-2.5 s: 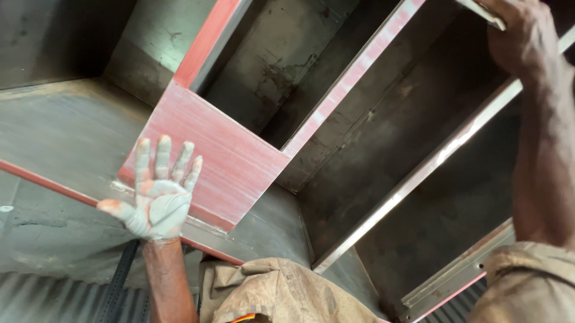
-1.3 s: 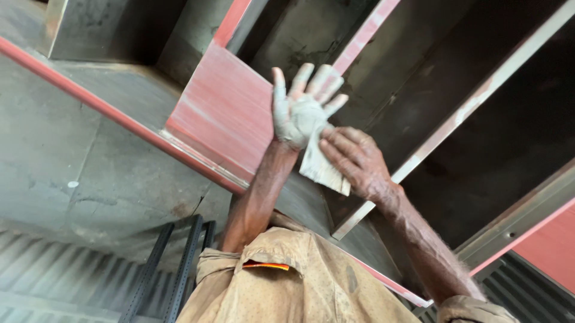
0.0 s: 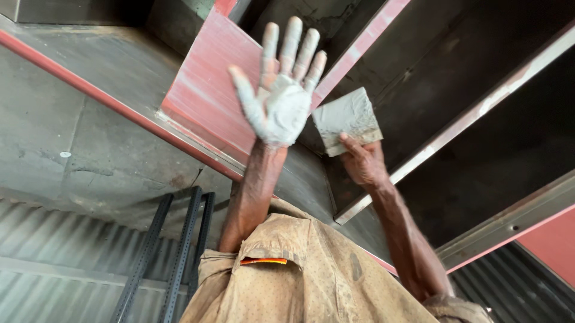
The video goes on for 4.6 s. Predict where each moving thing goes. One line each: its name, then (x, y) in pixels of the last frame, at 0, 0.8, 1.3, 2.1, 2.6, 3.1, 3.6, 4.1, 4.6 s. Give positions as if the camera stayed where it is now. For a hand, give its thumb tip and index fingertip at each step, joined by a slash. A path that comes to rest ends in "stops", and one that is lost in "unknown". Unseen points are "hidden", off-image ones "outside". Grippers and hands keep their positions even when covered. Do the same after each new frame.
flat putty scraper: (347, 121) (325, 105) outside (411, 79) (379, 135) (287, 162) (173, 227) (139, 220) (232, 165)
lump of pale grey putty: (287, 106) (242, 118) (238, 120) (292, 95) (272, 168) (243, 209) (172, 194) (123, 184) (131, 143)
left hand: (228, 67)/(274, 23) (187, 88)/(224, 49) (185, 92)/(220, 50) (242, 57)/(282, 11) (202, 138)/(265, 70) (140, 212)/(246, 110) outside/(4, 153) (12, 197)/(59, 117) (134, 55)/outside
right hand: (349, 127)/(351, 113) (351, 103)/(334, 86) outside (412, 95)/(413, 68) (366, 148)/(360, 134) (285, 190)/(273, 175) (180, 241)/(167, 221) (179, 216)/(143, 215) (240, 164)/(209, 155)

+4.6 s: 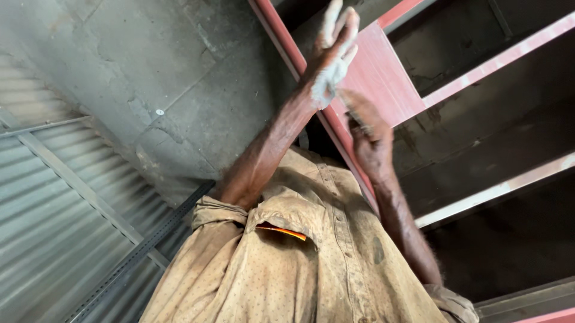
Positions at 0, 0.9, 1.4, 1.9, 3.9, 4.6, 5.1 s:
flat putty scraper: (355, 115) (419, 50) (397, 66) (399, 69) (388, 56) (426, 52) (420, 49)
lump of pale grey putty: (278, 88) (307, 50) (300, 52) (300, 50) (300, 51) (299, 50) (296, 62)
left hand: (341, 21)/outside (294, 19)/(307, 6) (286, 37)/(291, 45) (281, 38)/(298, 27) (274, 24)/(297, 9) (274, 17)/outside (265, 26)/(304, 14)
right hand: (357, 120)/(348, 98) (414, 66)/(412, 46) (410, 69)/(404, 48) (409, 69)/(403, 50) (405, 60)/(394, 39) (432, 60)/(425, 41) (432, 62)/(430, 33)

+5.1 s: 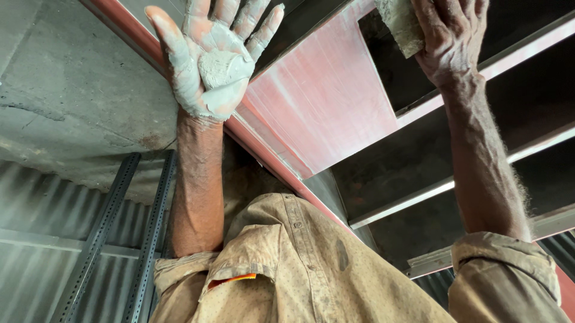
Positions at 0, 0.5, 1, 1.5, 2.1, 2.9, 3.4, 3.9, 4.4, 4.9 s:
flat putty scraper: (401, 23) (402, 18) (404, 15) (401, 15) (407, 37) (438, 7) outside outside outside outside
left hand: (141, 8)/outside (145, 13)/outside (144, 19)/outside (142, 9)/outside (145, 7)/outside (134, 7)/outside (129, 9)/outside (146, 22)/outside (143, 27)/outside (149, 22)/outside
right hand: (412, 43)/(420, 5) (418, 32)/outside (417, 27)/outside (421, 25)/outside (435, 27)/(426, 18) (452, 13)/outside (464, 0)/outside outside (468, 1)/outside outside

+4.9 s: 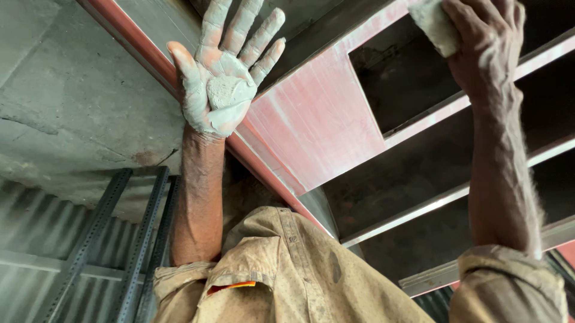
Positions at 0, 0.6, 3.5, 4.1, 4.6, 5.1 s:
flat putty scraper: (436, 25) (412, 31) (478, 13) (456, 13) (530, 8) outside
left hand: (165, 49)/outside (159, 46)/outside (163, 54)/outside (158, 61)/(225, 0) (168, 53)/outside (169, 53)/outside
right hand: (445, 36)/(444, 12) (442, 44)/(435, 21) (495, 20)/outside (488, 30)/(498, 5) (515, 2)/outside outside

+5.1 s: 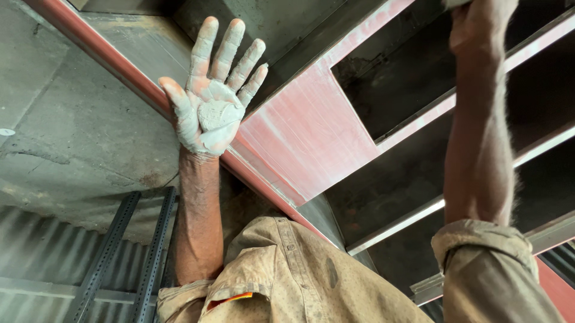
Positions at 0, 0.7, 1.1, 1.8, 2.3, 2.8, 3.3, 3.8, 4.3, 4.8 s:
flat putty scraper: (456, 4) (346, 151) (375, 162) (342, 179) (335, 145) (428, 72) (397, 32) (398, 32) (423, 55) (335, 142)
lump of pale grey putty: (218, 115) (263, 115) (291, 153) (332, 164) (297, 134) (262, 103) (206, 111) (212, 106) (263, 91) (300, 93)
left hand: (158, 84)/(212, 27) (220, 63)/(271, 36) (233, 92)/(328, 55) (355, 130)/(365, 54) (274, 73)/(325, 42) (201, 33)/outside (127, 64)/(189, 16) (133, 58)/(197, 12) (222, 37)/(259, 4) (301, 24)/outside
right hand: outside (332, 160)/(335, 129) (362, 173)/(353, 151) (346, 184)/(347, 169) (342, 166)/(367, 144) (413, 84)/(412, 68) (414, 47)/(415, 13) (422, 41)/(423, 9) (418, 66)/(415, 42) (350, 138)/(336, 116)

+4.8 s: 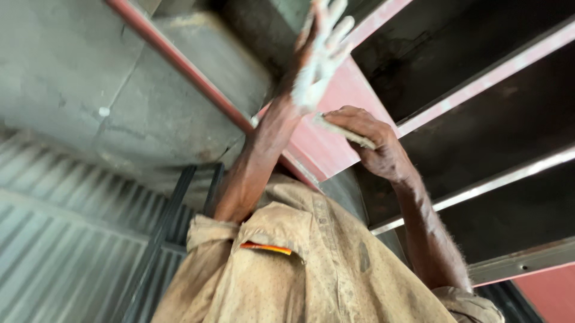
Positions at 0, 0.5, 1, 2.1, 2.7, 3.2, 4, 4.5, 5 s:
flat putty scraper: (343, 131) outside outside outside outside (498, 5) outside outside outside
lump of pale grey putty: (314, 85) (225, 95) (223, 97) (223, 97) (223, 98) (223, 98) (238, 94) stops
left hand: (311, 25)/outside (177, 59)/(215, 23) (170, 66)/(212, 24) (169, 69)/(211, 23) (167, 72)/(210, 25) (169, 67)/(211, 22) (189, 63)/(230, 21) stops
right hand: (359, 127)/(343, 107) outside (509, 5)/outside outside outside outside outside outside outside

